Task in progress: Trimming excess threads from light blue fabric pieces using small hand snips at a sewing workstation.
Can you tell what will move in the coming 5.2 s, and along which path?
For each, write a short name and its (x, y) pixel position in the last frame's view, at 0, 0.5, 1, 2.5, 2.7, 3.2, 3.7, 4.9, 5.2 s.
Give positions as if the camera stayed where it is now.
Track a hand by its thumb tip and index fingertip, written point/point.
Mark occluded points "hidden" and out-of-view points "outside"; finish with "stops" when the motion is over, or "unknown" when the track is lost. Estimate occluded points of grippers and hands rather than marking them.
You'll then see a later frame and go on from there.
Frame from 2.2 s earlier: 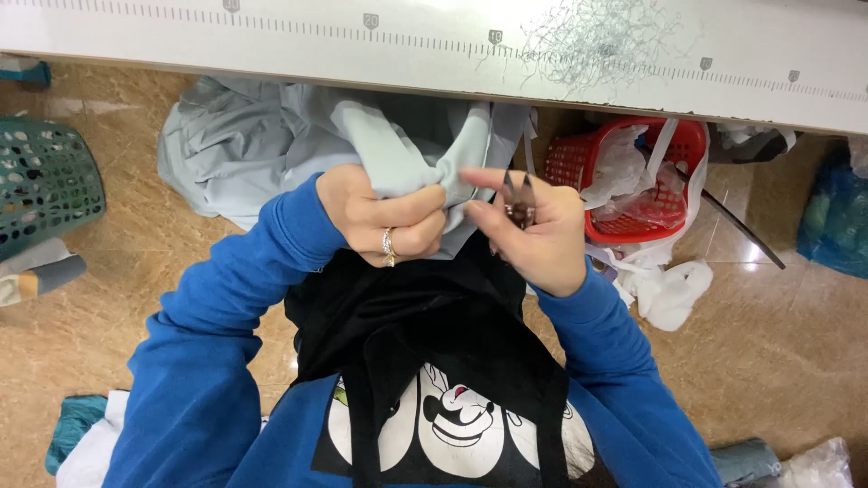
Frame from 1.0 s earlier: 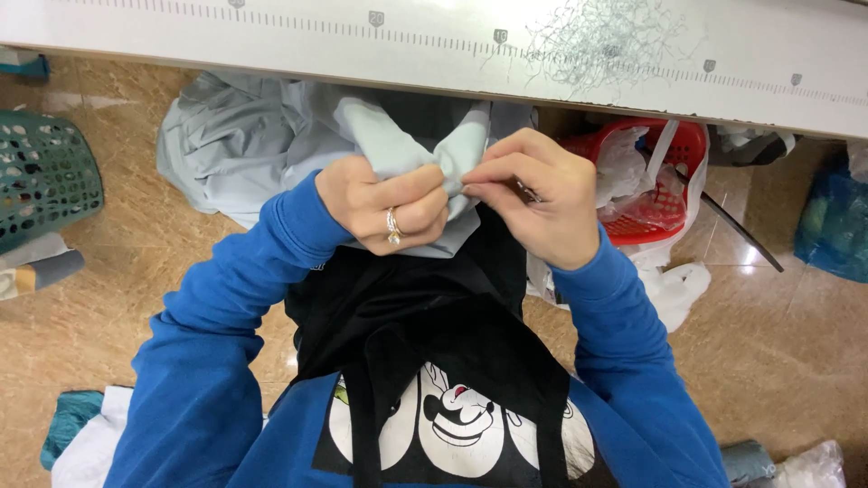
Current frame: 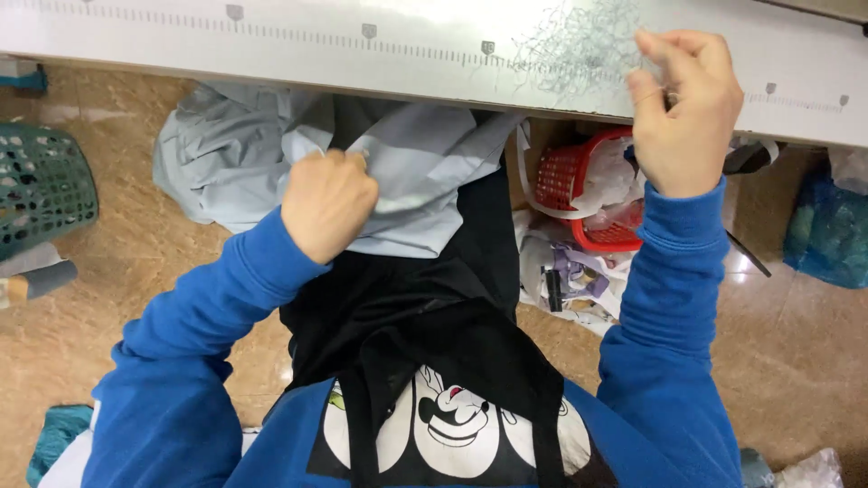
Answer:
light blue fabric garment: (353, 142) (336, 159) (330, 161) (331, 165) (341, 175) (346, 157) (355, 156) stops
small metal thread snips: (670, 98) (479, 219) (474, 222) (552, 191) (736, 147) (685, 104) (494, 221) (532, 211) (528, 223)
left hand: (346, 195)/(348, 202) (437, 170)/(430, 215) (436, 169)/(432, 223) (456, 190)/(410, 224) (481, 283)/(449, 260) (469, 190)/(453, 212) (447, 206)/(454, 209) (445, 204)/(445, 205) (438, 196)/(456, 183)
right hand: (643, 65)/(644, 41) (488, 221)/(463, 179) (471, 227)/(449, 182) (518, 166)/(514, 184) (662, 92)/(660, 102) (645, 83)/(651, 48) (482, 224)/(465, 166) (498, 184)/(498, 196) (480, 215)/(482, 227)

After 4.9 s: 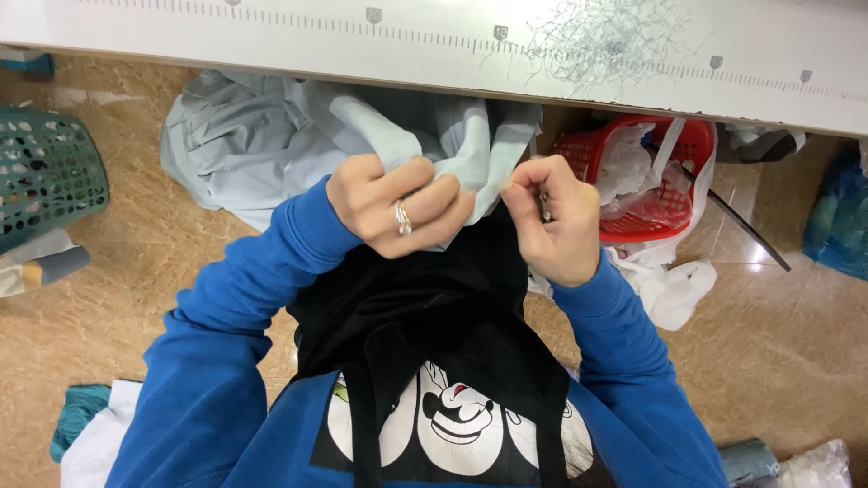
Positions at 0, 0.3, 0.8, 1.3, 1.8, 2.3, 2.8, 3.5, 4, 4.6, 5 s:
light blue fabric garment: (359, 144) (360, 148) (344, 141) (341, 152) stops
small metal thread snips: (545, 205) (541, 217) (707, 66) (539, 199) (504, 211) (500, 210) (533, 224) (521, 235) (707, 78) (531, 206) (502, 220)
left hand: (453, 199)/(454, 199) (447, 189)/(466, 176) (430, 207)/(403, 202) (469, 160)/(453, 204) (462, 160)/(466, 202) (462, 160)/(464, 204) (461, 158)/(467, 198) (474, 169)/(454, 204) (486, 220)/(479, 235) (472, 212)/(464, 221) (458, 221)/(448, 223)
right hand: (510, 177)/(510, 189) (490, 209)/(493, 221) (673, 53)/(673, 20) (534, 191)/(522, 143) (497, 216)/(482, 164) (494, 217)/(478, 163) (484, 202)/(495, 166) (482, 207)/(488, 218) (692, 33)/(685, 19) (521, 207)/(502, 156) (491, 234)/(470, 178)

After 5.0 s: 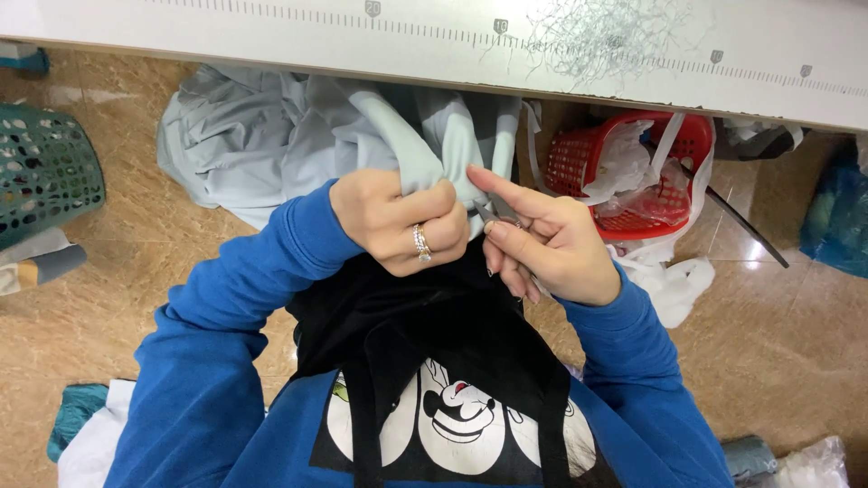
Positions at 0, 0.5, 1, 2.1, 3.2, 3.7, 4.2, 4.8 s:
light blue fabric garment: (347, 145) (348, 143) (347, 142) (333, 135) (331, 146) (332, 147) (333, 147) (346, 144)
small metal thread snips: (505, 214) (540, 201) (532, 207) (747, 41) (505, 206) (536, 212) (539, 198) (720, 128)
left hand: (461, 215)/(451, 217) (451, 217)/(444, 222) (454, 206)/(454, 209) (449, 229)/(419, 222) (467, 151)/(453, 212) (470, 153)/(451, 214) (477, 171)/(450, 203) (499, 242)/(472, 241)
right hand: (493, 228)/(472, 173) (502, 207)/(488, 165) (494, 182)/(498, 188) (706, 21)/outside (500, 212)/(482, 160) (493, 207)/(483, 161) (509, 161)/(509, 172) (674, 88)/(653, 98)

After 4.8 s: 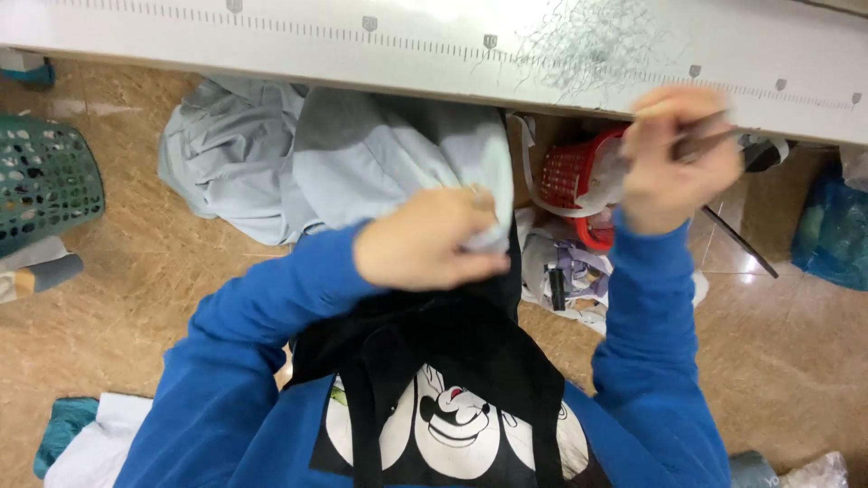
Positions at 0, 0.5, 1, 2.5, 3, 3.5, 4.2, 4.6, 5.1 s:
light blue fabric garment: (346, 156) (349, 153) (345, 148) (345, 148) (338, 142) (290, 144) (317, 153) stops
small metal thread snips: (698, 141) (699, 81) (712, 77) (526, 216) (515, 219) (719, 86) (702, 63) (498, 208) (479, 206)
left hand: (493, 250)/(467, 250) (491, 209)/(464, 221) (458, 207)/(445, 216) (445, 215)/(442, 217) (437, 212)/(420, 223) (379, 154)/(380, 164) (439, 157)/(408, 203) (439, 152)/(429, 195) (436, 151)/(462, 181)
right hand: (654, 104)/(636, 114) (659, 59)/(674, 20) (668, 50)/(689, 16) (474, 192)/(477, 191) (473, 217)/(475, 228) (692, 42)/(705, 44) (629, 59)/outside (485, 206)/(469, 155) (470, 212)/(452, 159)

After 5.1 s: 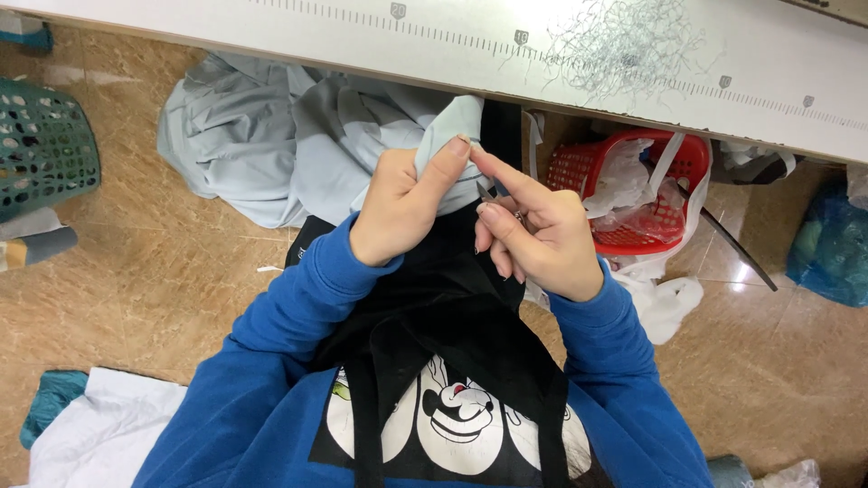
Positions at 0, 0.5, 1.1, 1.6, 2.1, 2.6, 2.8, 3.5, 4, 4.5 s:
light blue fabric garment: (336, 141) (341, 141) (339, 142) (339, 143) (333, 141) (312, 134) (311, 132) (327, 133) (268, 141) (480, 205)
small metal thread snips: (499, 203) (532, 207) (503, 210) (527, 204) (530, 190) (561, 175) (722, 136) hidden hidden hidden
left hand: (458, 144)/(482, 176) (452, 152)/(472, 185) (452, 147)/(473, 178) (452, 150)/(469, 187) (461, 164)/(464, 177) (439, 188)/(418, 209) (453, 217)/(403, 206) (361, 164)/(393, 185) unknown
right hand: (489, 209)/(474, 153) (476, 208)/(487, 153) (484, 204)/(472, 144) (469, 200)/(482, 154) (505, 163)/(505, 180) (543, 136)/(533, 152) (696, 83)/(683, 102) (419, 202)/(420, 155) (496, 134)/(497, 133) unknown

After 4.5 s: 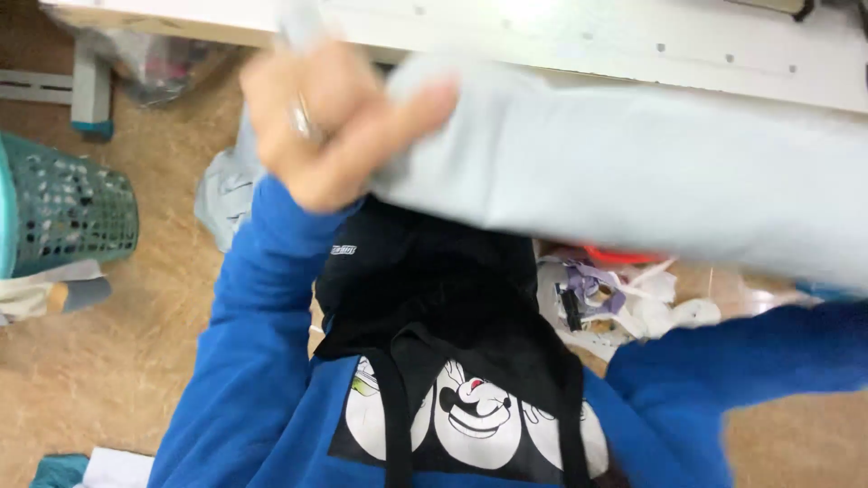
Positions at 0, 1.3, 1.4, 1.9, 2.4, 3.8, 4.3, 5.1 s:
light blue fabric garment: (556, 163) (389, 142) (389, 141) (391, 139) (391, 133) (386, 127) stops
small metal thread snips: hidden (485, 223) (485, 222) (490, 218) (541, 227) (735, 110) (530, 193) (526, 186)
left hand: (414, 78)/(448, 76) (455, 206)/(454, 217) (455, 206)/(454, 218) (449, 207)/(452, 218) (450, 200)/(455, 201) (502, 136)/(454, 164) (503, 128)/(485, 175) (500, 128)/(480, 175)

